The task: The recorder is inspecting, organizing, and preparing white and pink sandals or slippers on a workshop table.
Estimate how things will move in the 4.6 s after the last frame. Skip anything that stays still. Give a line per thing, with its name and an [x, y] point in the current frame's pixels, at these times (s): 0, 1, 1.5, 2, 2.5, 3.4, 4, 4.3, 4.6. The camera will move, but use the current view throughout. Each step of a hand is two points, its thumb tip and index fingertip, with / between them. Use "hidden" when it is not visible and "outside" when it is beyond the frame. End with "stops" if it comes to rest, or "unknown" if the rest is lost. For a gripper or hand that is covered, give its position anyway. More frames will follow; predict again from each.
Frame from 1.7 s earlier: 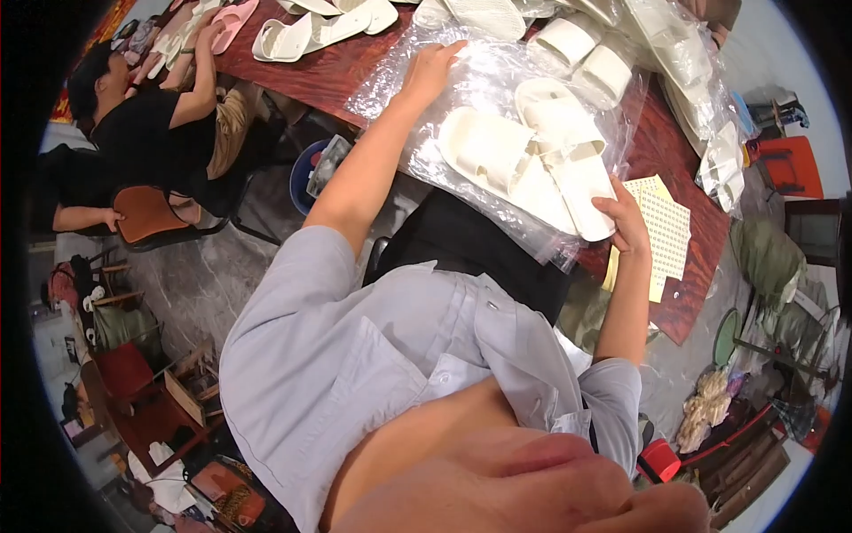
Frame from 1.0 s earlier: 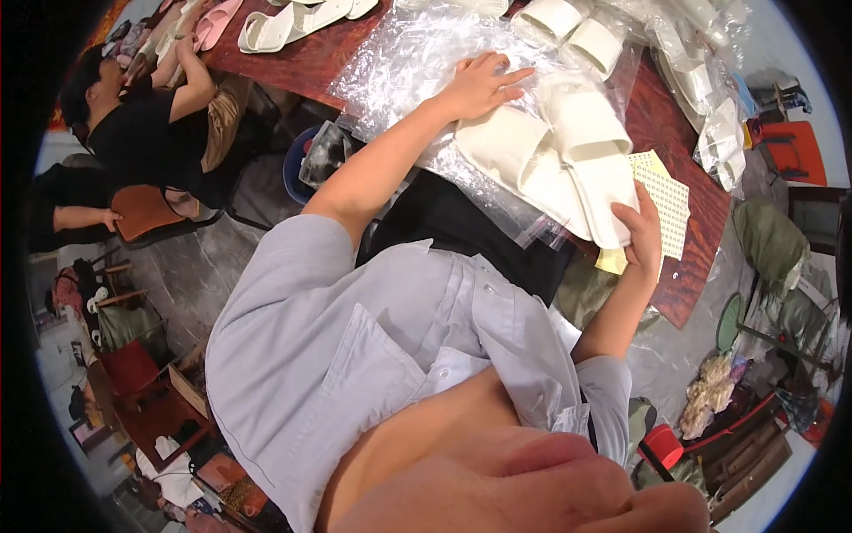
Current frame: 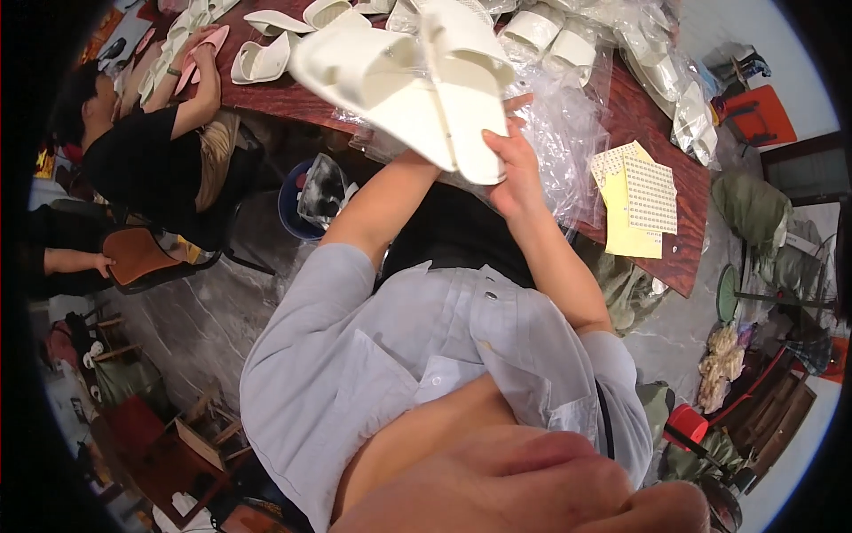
white slide slipper: [375, 87] [501, 108] [499, 146] stops
white slide slipper: [469, 83] [567, 118] [578, 100] [580, 100] [591, 128] [591, 128] [555, 125] [558, 129] [552, 134]
left hand: [508, 126]/[513, 100] [460, 41]/[459, 25] [224, 170]/[218, 148] [184, 324]/[89, 409] [455, 32]/[461, 4] [543, 114]/[555, 65] [544, 91]/[551, 67] [542, 98]/[556, 70] [554, 98]/[571, 74]
right hand: [486, 133]/[484, 109] [568, 169]/[593, 147] [573, 183]/[592, 152] [545, 175]/[554, 153] [587, 175]/[591, 168] [653, 252]/[655, 247] stops

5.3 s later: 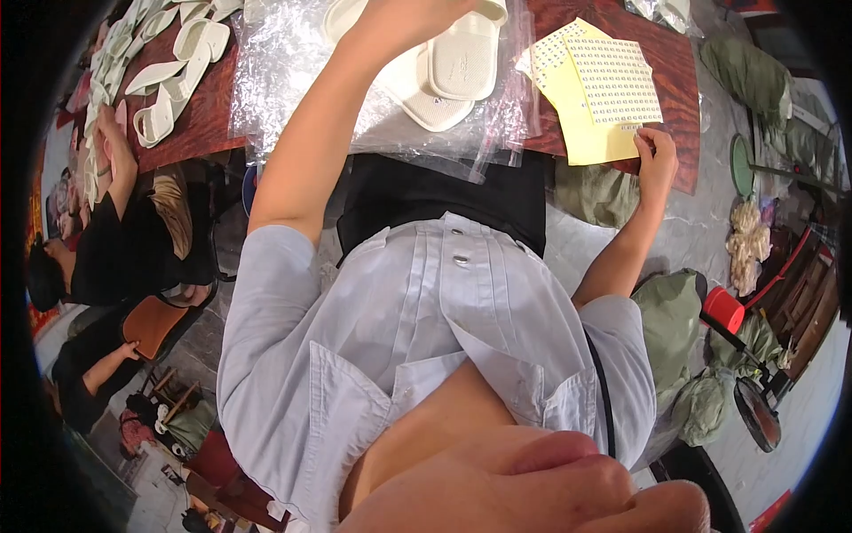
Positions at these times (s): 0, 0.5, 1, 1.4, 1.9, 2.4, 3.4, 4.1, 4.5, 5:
white slide slipper: [406, 80] [406, 80] [406, 80] [406, 80] [406, 80] [406, 80] [397, 49] [395, 43] [390, 40] [446, 8]
white slide slipper: [466, 48] [455, 34] [455, 34] [455, 34] [455, 34] [455, 34] [477, 23] [485, 17] outside outside
left hand: outside [201, 332]/[390, 329] [339, 325]/[497, 310] [494, 310]/[603, 298] [352, 148]/[454, 94] [451, 105]/[462, 83] [455, 104]/[478, 85] [454, 102]/[475, 82] [456, 106]/[473, 83] [461, 120]/[474, 82]

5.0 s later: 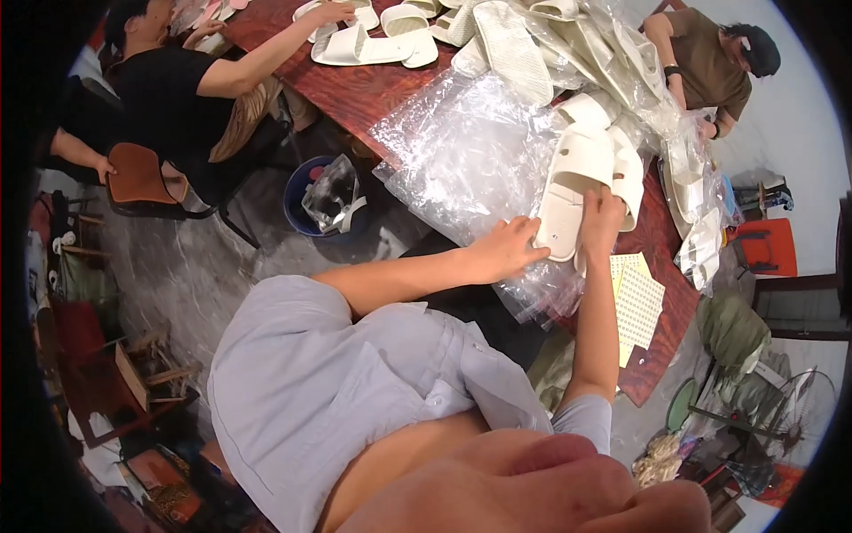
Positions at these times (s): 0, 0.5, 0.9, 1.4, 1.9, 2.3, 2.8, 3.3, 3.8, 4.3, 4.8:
white slide slipper: [572, 189] [556, 111] [370, 0] hidden hidden hidden hidden hidden hidden hidden hidden
white slide slipper: [623, 180] [632, 102] outside hidden hidden hidden hidden hidden hidden hidden hidden
pair of white slide slippers: [700, 248] [700, 248] [700, 248] [700, 248] [700, 248] [700, 248] [702, 245] [688, 245] [521, 182] [526, 176] [515, 184]
clear plastic bag: hidden hidden hidden [705, 258] [705, 258] [705, 258] [706, 248] [685, 259] [525, 194] [545, 192] [519, 192]
left hand: [520, 272]/[551, 254] [531, 278]/[560, 256] [522, 281]/[556, 259] [524, 276]/[552, 251] [549, 254]/[575, 232] [547, 259]/[570, 236] [563, 263]/[593, 241] [575, 263]/[598, 242] [586, 260]/[602, 225] [597, 272]/[620, 244] [556, 322]/[590, 319]
right hand: [589, 195]/[596, 188] [604, 121]/[610, 114] [404, 24]/outside [555, 221]/[547, 183] [557, 224]/[557, 192] [671, 225]/[691, 209] [701, 245]/[717, 243] [731, 211]/[730, 220] [577, 138]/[577, 141] [615, 235]/[607, 221] [583, 241]/[574, 216]

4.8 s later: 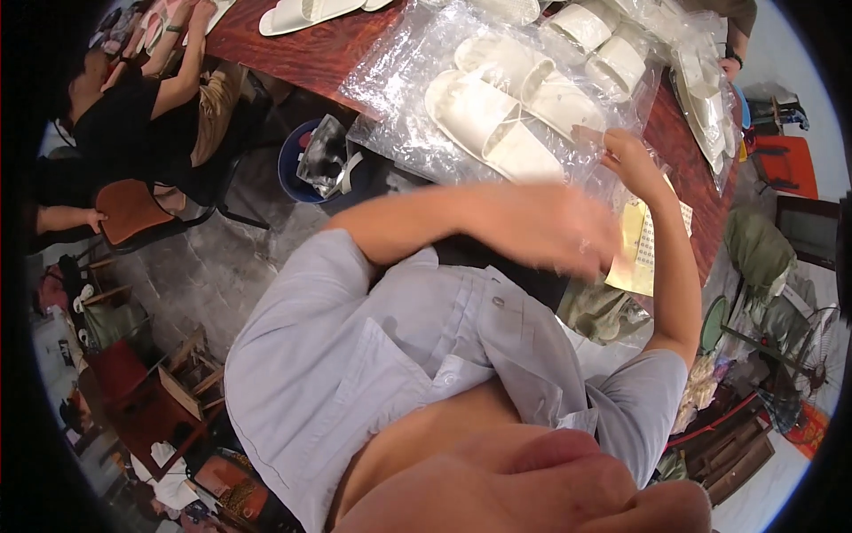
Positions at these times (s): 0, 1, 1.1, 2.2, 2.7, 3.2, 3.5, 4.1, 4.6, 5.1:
pair of white slide slippers: [514, 109] [523, 110] [527, 114] [638, 172] [439, 202] [571, 112] [564, 121] [558, 131] stops
clear plastic bag: [519, 120] [511, 113] [510, 113] [488, 118] [468, 103] [445, 88] stops
left hand: [581, 266]/[618, 260] [462, 45]/[467, 28] [461, 47]/[467, 27] [533, 148]/[547, 111] [526, 144]/[538, 108] [524, 134]/[527, 95] [510, 113]/[522, 94] [516, 110]/[508, 74] stops
right hand: [599, 162]/[585, 136] [511, 127]/[499, 106] [515, 127]/[503, 106] [641, 180]/[643, 181] [491, 225]/[476, 200] [542, 102]/[557, 106] [560, 117]/[563, 108] [576, 158]/[578, 142] [561, 194]/[569, 190] [558, 192]/[567, 190]

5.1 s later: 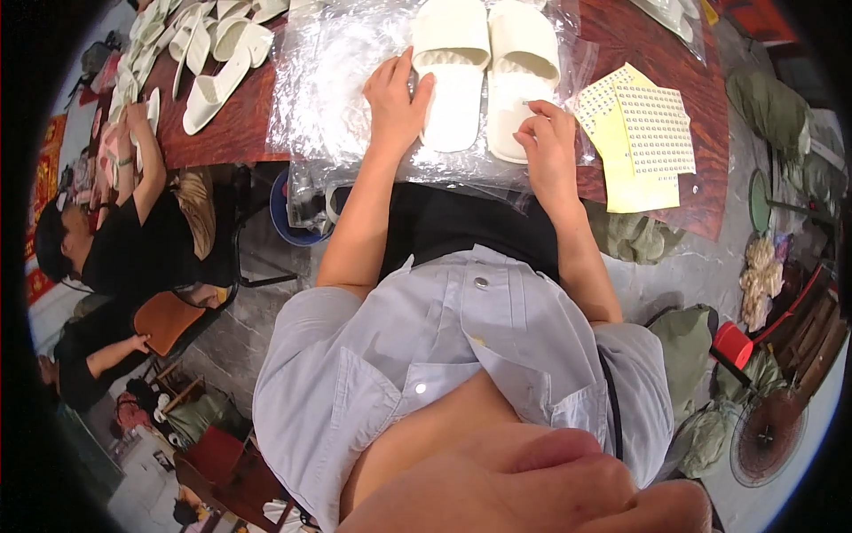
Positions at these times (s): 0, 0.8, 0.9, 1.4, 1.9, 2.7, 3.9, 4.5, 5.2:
right hand: [521, 137]/[529, 132] [539, 138]/[543, 136] [537, 138]/[541, 136] [528, 142]/[535, 131] [528, 138]/[535, 126] [611, 147]/[614, 138] [679, 189]/[682, 185] stops

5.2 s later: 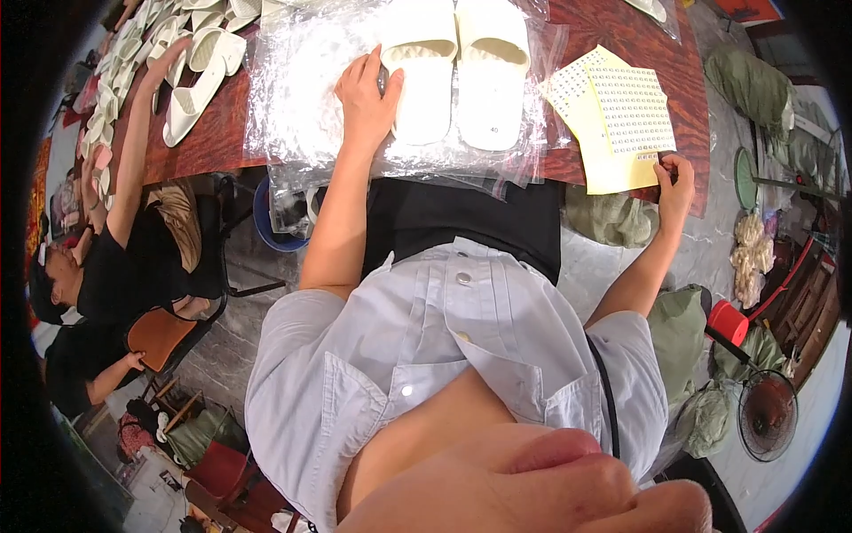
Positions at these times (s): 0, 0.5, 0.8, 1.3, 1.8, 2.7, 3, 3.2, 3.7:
pair of white slide slippers: [454, 69] [454, 69] [454, 69] [452, 57] [454, 51] [293, 21] [161, 73] [166, 73] hidden
left hand: [402, 76]/[383, 48] [412, 72]/[391, 46] [413, 71]/[390, 46] [420, 70]/[395, 44] [422, 67]/[401, 43] [468, 90]/[448, 45] [468, 96]/[455, 54] [470, 94]/[454, 50] [438, 100]/[429, 59]
right hand: [660, 167]/[664, 163] [665, 165]/[670, 163] [500, 126]/[506, 118] [438, 112]/[445, 101] [470, 68]/[468, 45] [293, 17]/outside [189, 35]/[170, 27] [322, 81]/[275, 73] [500, 146]/[479, 99]

